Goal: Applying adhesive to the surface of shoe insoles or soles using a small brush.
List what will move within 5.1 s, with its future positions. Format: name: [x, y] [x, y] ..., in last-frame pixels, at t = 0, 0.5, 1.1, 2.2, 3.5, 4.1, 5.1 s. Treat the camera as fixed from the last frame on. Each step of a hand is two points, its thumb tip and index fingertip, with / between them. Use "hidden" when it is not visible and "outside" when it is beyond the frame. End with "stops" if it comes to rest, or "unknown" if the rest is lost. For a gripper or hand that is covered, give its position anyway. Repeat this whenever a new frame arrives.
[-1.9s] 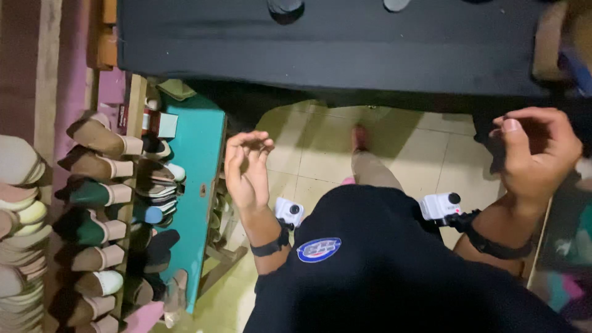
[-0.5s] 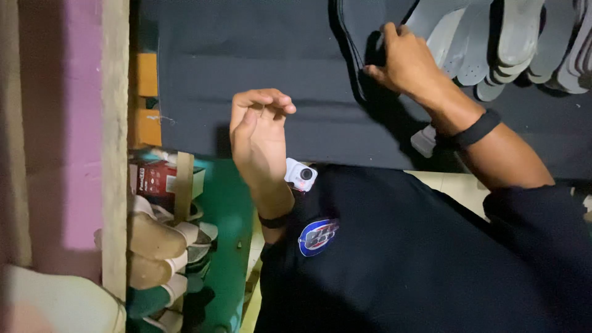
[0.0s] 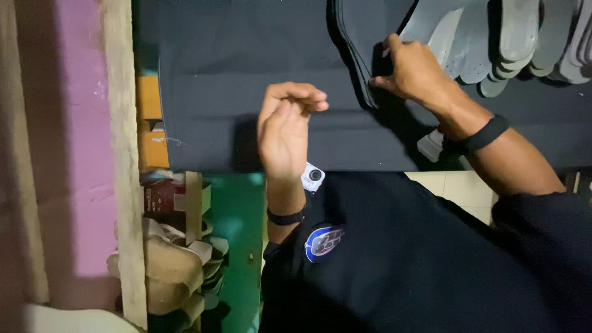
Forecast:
dark gray insole: [423, 17] [441, 44] outside outside outside outside outside
left hand: [285, 104]/[301, 91] [380, 77]/[388, 44] outside outside outside outside outside
right hand: [376, 81]/[391, 41] [439, 96]/[468, 58] outside outside outside outside outside

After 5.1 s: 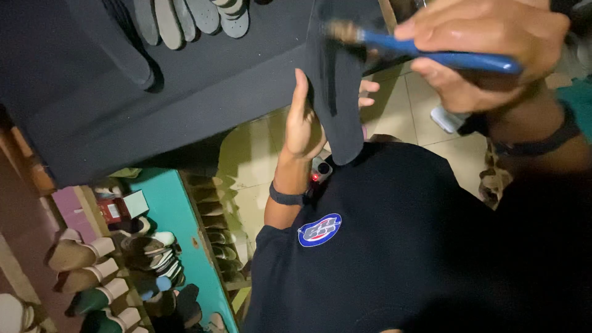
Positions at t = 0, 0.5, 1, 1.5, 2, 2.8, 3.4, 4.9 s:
dark gray insole: [335, 74] [328, 68] [328, 64] [340, 68] [336, 67] [334, 73] [333, 72] [331, 62]
blue-handled glue brush: [421, 50] [400, 104] [378, 126] [395, 53] [420, 82] [414, 102] [379, 90] [374, 105]
left hand: [296, 75]/[358, 74] [279, 67]/[346, 49] [283, 64]/[346, 48] [291, 65]/[359, 51] [288, 64]/[356, 50] [288, 62]/[352, 35] [290, 65]/[357, 49] [302, 57]/[359, 40]
right hand: [408, 74]/[418, 54] [400, 114]/[401, 104] [377, 142]/[381, 129] [384, 88]/[398, 77] [422, 89]/[426, 79] [413, 103]/[414, 96] [369, 110]/[381, 103] [372, 125]/[381, 111]

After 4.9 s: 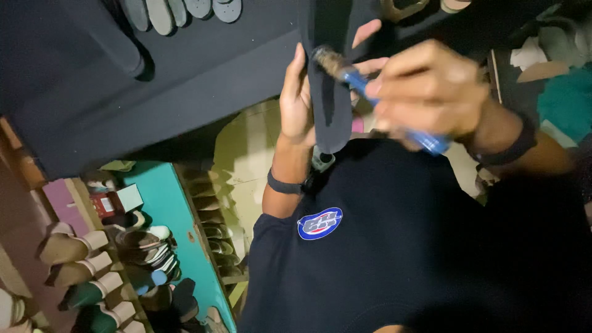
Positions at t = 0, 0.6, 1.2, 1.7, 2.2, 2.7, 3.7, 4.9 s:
dark gray insole: [329, 54] [324, 53] [302, 57] [251, 60] [216, 79] [213, 88] [241, 78] [237, 81]
blue-handled glue brush: [377, 97] [369, 97] [363, 90] [320, 75] [286, 88] [235, 115] [281, 105] [227, 117]
left hand: [299, 48]/[359, 30] [291, 48]/[350, 33] [262, 45]/[319, 15] [206, 41]/[275, 23] [173, 58]/[240, 43] [166, 65]/[237, 57] [201, 85]/[270, 93] [195, 67]/[265, 80]
right hand: [374, 119]/[384, 104] [369, 120]/[378, 107] [363, 111]/[364, 96] [316, 91]/[321, 78] [292, 119]/[291, 107] [257, 140]/[237, 128] [280, 116]/[287, 109] [230, 132]/[226, 129]

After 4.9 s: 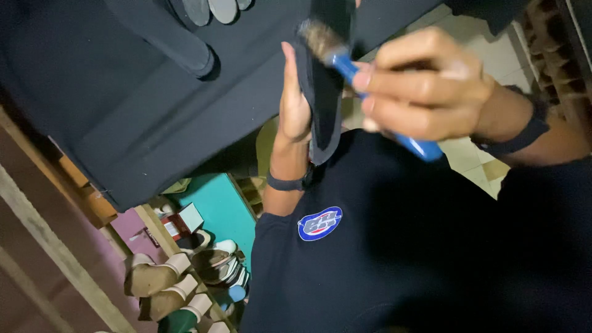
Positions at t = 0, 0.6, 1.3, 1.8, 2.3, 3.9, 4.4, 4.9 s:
dark gray insole: [326, 54] [324, 57] [323, 58] [323, 60] [306, 65] [309, 60] [311, 60] [314, 60]
blue-handled glue brush: [365, 85] [375, 112] [395, 101] [377, 70] [352, 84] [369, 110] [377, 79] [394, 78]
left hand: [279, 48]/[357, 45] [274, 43]/[352, 28] [266, 47]/[347, 19] [280, 54]/[347, 35] [267, 66]/[338, 48] [250, 9]/[309, 14] unknown
right hand: [364, 103]/[374, 97] [365, 122]/[375, 112] [387, 116]/[389, 105] [377, 94]/[380, 68] [343, 91]/[352, 82] [378, 135]/[387, 130] [383, 116]/[390, 97] [389, 115]/[400, 92]

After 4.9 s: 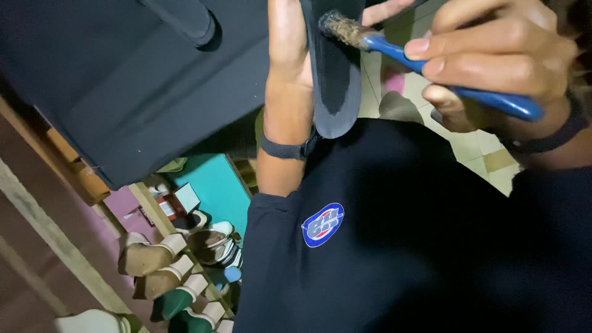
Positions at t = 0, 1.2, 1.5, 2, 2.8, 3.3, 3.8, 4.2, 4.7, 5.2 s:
dark gray insole: [332, 37] [318, 18] [334, 9] outside outside outside outside outside outside outside
blue-handled glue brush: [424, 65] [388, 92] [478, 51] outside outside outside outside [466, 6] [421, 11] [397, 8]
right hand: [411, 107]/[429, 82] [394, 123]/[401, 116] [494, 60]/[502, 46] outside outside outside outside [455, 37]/[473, 28] [421, 46]/[437, 29] [398, 33]/[409, 14]

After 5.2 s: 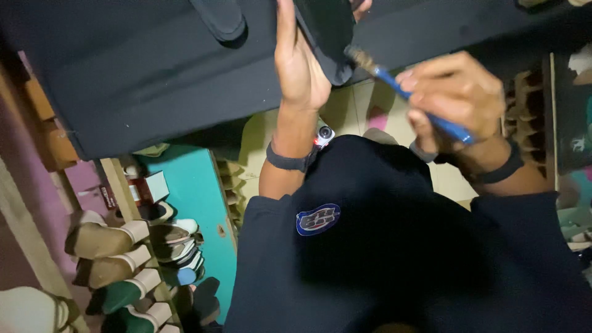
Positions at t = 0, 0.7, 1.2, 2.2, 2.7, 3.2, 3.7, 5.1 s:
dark gray insole: [327, 20] [319, 18] [331, 19] [328, 16] [328, 15] [324, 19] [340, 16] [356, 38]
blue-handled glue brush: [407, 93] [414, 75] [428, 78] [407, 100] [411, 104] [453, 88] [458, 90] [423, 98]
left hand: [278, 4]/outside [275, 0]/outside outside outside outside [280, 12]/outside [301, 11]/outside [328, 35]/[361, 10]
right hand: [404, 112]/[416, 100] [406, 96]/[420, 81] [418, 99]/[431, 86] [403, 118]/[414, 103] [410, 115]/[418, 104] [447, 111]/[454, 90] [460, 105]/[462, 88] [415, 106]/[423, 91]

